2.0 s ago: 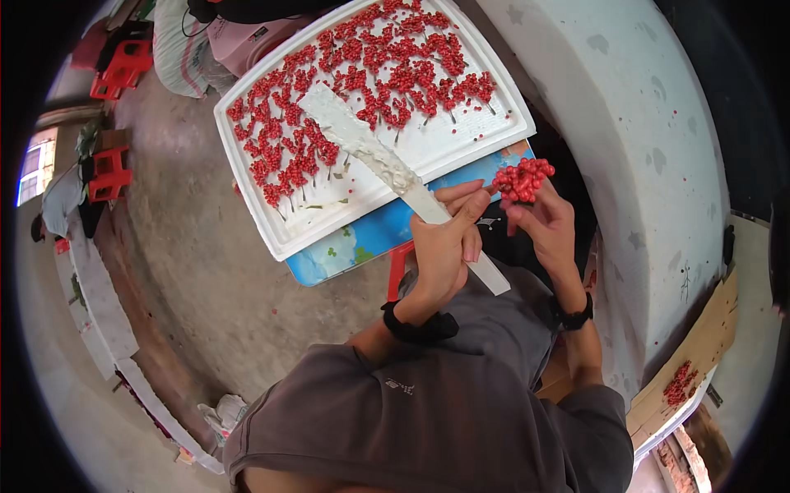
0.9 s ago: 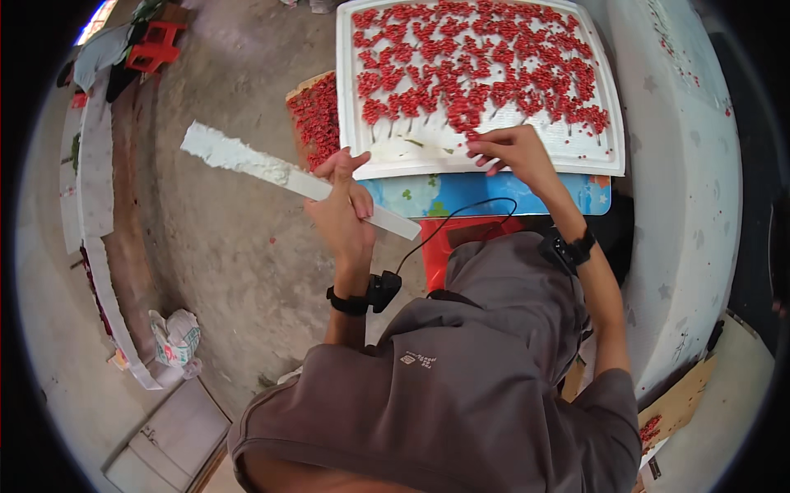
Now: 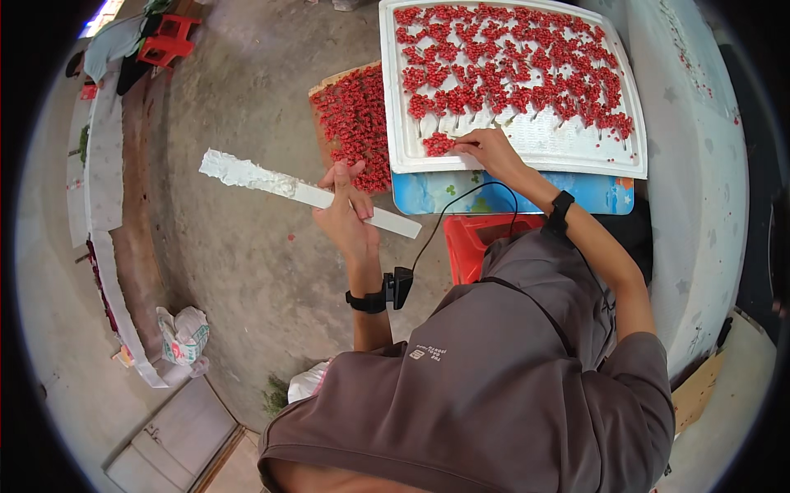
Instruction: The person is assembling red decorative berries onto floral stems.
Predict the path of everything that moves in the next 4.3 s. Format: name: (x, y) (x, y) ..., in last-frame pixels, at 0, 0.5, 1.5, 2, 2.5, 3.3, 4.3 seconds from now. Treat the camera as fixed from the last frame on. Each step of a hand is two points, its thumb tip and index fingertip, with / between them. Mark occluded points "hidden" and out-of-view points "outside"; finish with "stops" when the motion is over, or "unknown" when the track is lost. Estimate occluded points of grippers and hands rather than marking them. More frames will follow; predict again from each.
flat stick coated with white glue: (306, 194) (312, 195) (497, 133) (688, 248) (702, 305) (697, 329) (713, 258)
forked red berry sprig: hidden hidden hidden (657, 427) (657, 427) (664, 430) (716, 299)
left hand: (334, 167)/(343, 163) (340, 169)/(348, 166) (536, 168)/(533, 174) (673, 283)/(658, 287) (683, 333)/(671, 331) (673, 364)/(668, 361) (703, 300)/(697, 299)
right hand: (459, 148)/(460, 143) (461, 150)/(461, 139) (650, 249)/(648, 239) (659, 375)/(663, 371) (627, 448)/(629, 449) (640, 436)/(640, 437) (690, 343)/(696, 346)

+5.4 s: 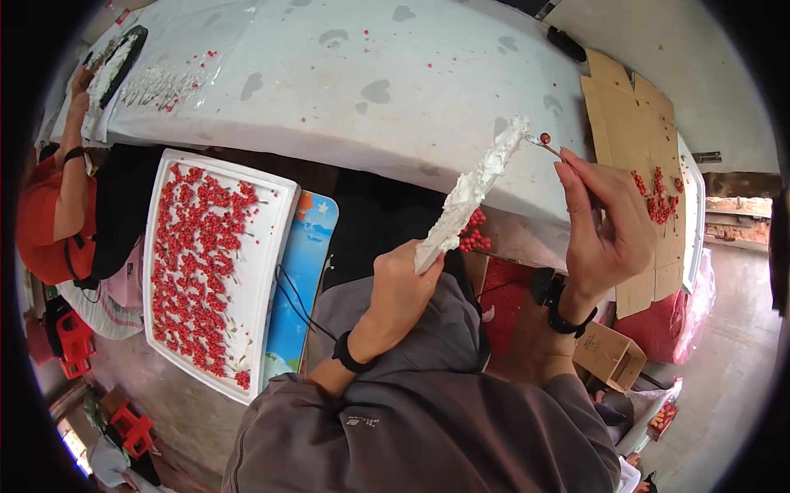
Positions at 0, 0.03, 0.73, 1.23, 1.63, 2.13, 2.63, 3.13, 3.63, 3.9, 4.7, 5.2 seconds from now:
flat stick coated with white glue: (467, 200) (468, 200) (457, 189) (451, 187) (347, 193) (349, 203) (350, 201) (343, 200) (339, 202) (338, 197) (421, 179) (431, 176)
forked red berry sprig: (474, 232) (474, 231) (423, 201) (415, 198) (453, 181) (433, 147) (428, 142) (433, 144) (444, 152) (430, 146) (441, 209) (439, 204)
thin twig with a single berry: (554, 152) (554, 152) (512, 161) (529, 137) (545, 209) (481, 215) (461, 193) (461, 187) (459, 192) (473, 192) (447, 141) (442, 156)
left hand: (445, 252)/(439, 244) (444, 251)/(437, 243) (421, 239)/(414, 231) (413, 238)/(406, 229) (418, 215)/(421, 213) (420, 198)/(431, 198) (425, 193)/(437, 193) (428, 197)/(431, 196) (429, 196)/(425, 193) (424, 192)/(423, 190) (421, 240)/(413, 233) (397, 239)/(395, 221)
right hand: (565, 163)/(578, 150) (563, 167)/(576, 155) (517, 171)/(526, 164) (528, 154)/(540, 148) (528, 216)/(543, 208) (473, 221)/(490, 218) (456, 204)/(466, 200) (458, 202)/(471, 195) (462, 206)/(472, 196) (474, 205)/(484, 193) (454, 155)/(464, 131) (450, 167)/(452, 149)

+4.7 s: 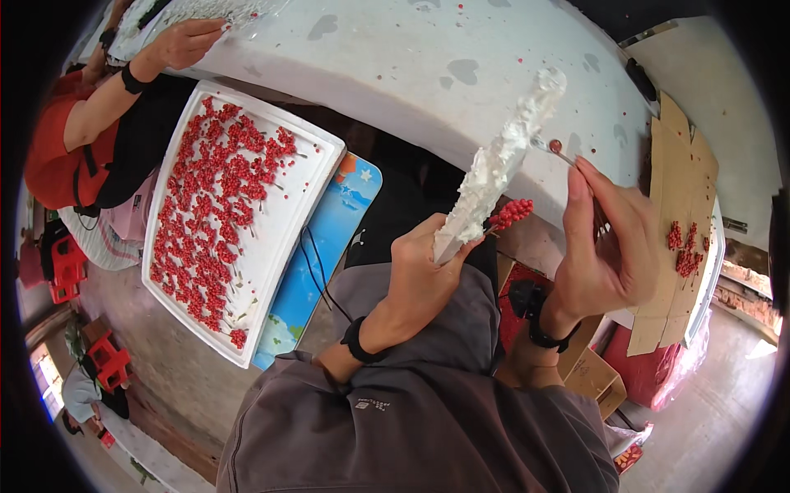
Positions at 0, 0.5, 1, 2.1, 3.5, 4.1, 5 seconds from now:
flat stick coated with white glue: (490, 176) (503, 177) (458, 152) (403, 177) (388, 175) (386, 174) (456, 152)
forked red berry sprig: (510, 214) (511, 210) (512, 205) (526, 165) (511, 160) (506, 158) (508, 183)
thin twig with a single berry: (565, 158) (559, 173) (646, 197) (529, 201) (532, 184) (526, 185) (535, 167)
left hand: (475, 240)/(469, 230) (450, 232)/(454, 214) (468, 224)/(464, 217) (484, 202)/(485, 202) (476, 205)/(472, 202) (471, 206)/(467, 201) (480, 217)/(475, 213)
right hand: (562, 172)/(589, 156) (556, 184)/(577, 171) (627, 210)/(655, 210) (529, 214)/(546, 200) (532, 203)/(547, 190) (531, 200)/(546, 187) (529, 187)/(553, 173)

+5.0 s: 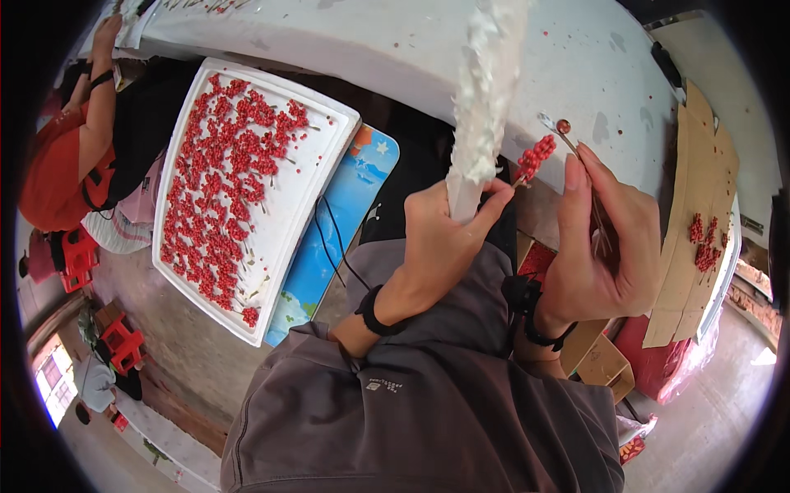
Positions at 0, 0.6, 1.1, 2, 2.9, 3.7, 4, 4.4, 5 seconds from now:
flat stick coated with white glue: (479, 123) (521, 136) (507, 130) (404, 144) hidden (400, 150) stops
forked red berry sprig: (535, 159) hidden hidden (530, 128) hidden (515, 130) (514, 128) (516, 128) (509, 128)
thin twig with a single berry: (570, 143) (595, 127) (611, 147) (550, 192) (544, 179) (538, 177) stops
left hand: (504, 193)/(499, 189) (473, 202)/(469, 189) (466, 195)/(464, 180) (508, 189)/(498, 179) unknown
right hand: (562, 164)/(590, 151) (582, 153)/(611, 139) (596, 171)/(624, 156) (543, 205)/(562, 199) (541, 197)/(560, 187) (533, 192)/(553, 186) unknown

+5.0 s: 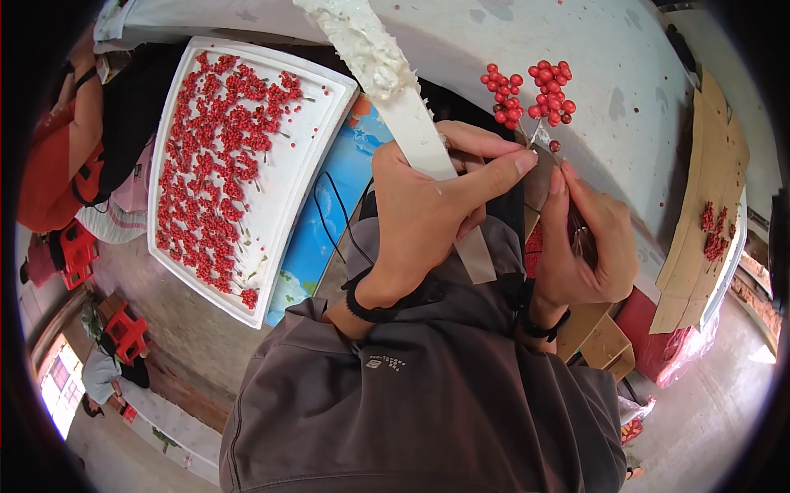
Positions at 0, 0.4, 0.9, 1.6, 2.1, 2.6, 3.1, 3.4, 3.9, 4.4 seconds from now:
flat stick coated with white glue: (406, 117) (406, 118) (406, 118) (406, 117) (407, 119) (413, 125) (416, 125) (414, 124) (415, 120) (422, 105)
forked red berry sprig: (528, 96) (526, 95) (524, 93) (549, 101) (571, 109) (548, 94) (542, 86) (547, 90) (544, 84) (494, 123)
thin twig with a single berry: (557, 159) (557, 152) (553, 155) (576, 161) (557, 165) (552, 155) (548, 150) (542, 157) (561, 165) (496, 78)
right hand: (556, 169)/(574, 165) (554, 171)/(572, 164) (547, 171)/(566, 167) (565, 174)/(587, 170) (549, 182)/(570, 179) (548, 173)/(563, 169) (542, 169)/(556, 166) (544, 171)/(560, 167) (558, 176)/(578, 171) (510, 118)/(527, 86)

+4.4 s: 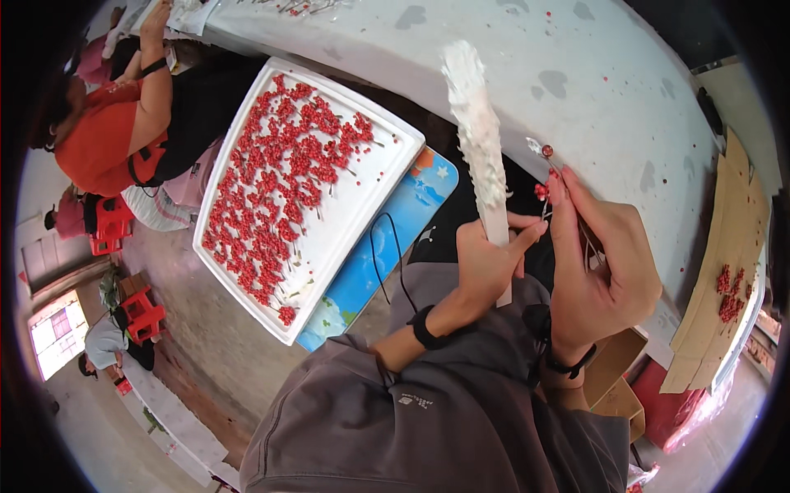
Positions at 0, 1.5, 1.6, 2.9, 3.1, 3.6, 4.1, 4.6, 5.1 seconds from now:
flat stick coated with white glue: (485, 170) (441, 165) (436, 159) (454, 187) (455, 183) (457, 181) (455, 187) (466, 188) (468, 193)
forked red berry sprig: (543, 194) (561, 175) (561, 175) (570, 178) (576, 180) (580, 182) (588, 187) (591, 192) (587, 195)
thin twig with a single berry: (553, 165) (595, 257) (595, 257) (582, 246) (582, 248) (588, 242) (588, 240) stops
left hand: (538, 227)/(537, 226) (534, 219)/(529, 215) (534, 217)/(528, 213) (561, 239)/(553, 228) (562, 238)/(553, 227) (560, 239)/(553, 229) (558, 235)/(553, 228) (563, 245)/(557, 236) (562, 249)/(556, 241)
right hand: (559, 197)/(575, 175) (587, 261)/(610, 256) (583, 262)/(607, 257) (581, 258)/(599, 251) (581, 256)/(599, 251) (587, 253)/(603, 250) (587, 253)/(605, 248) (593, 248)/(612, 242) (594, 250)/(611, 244)

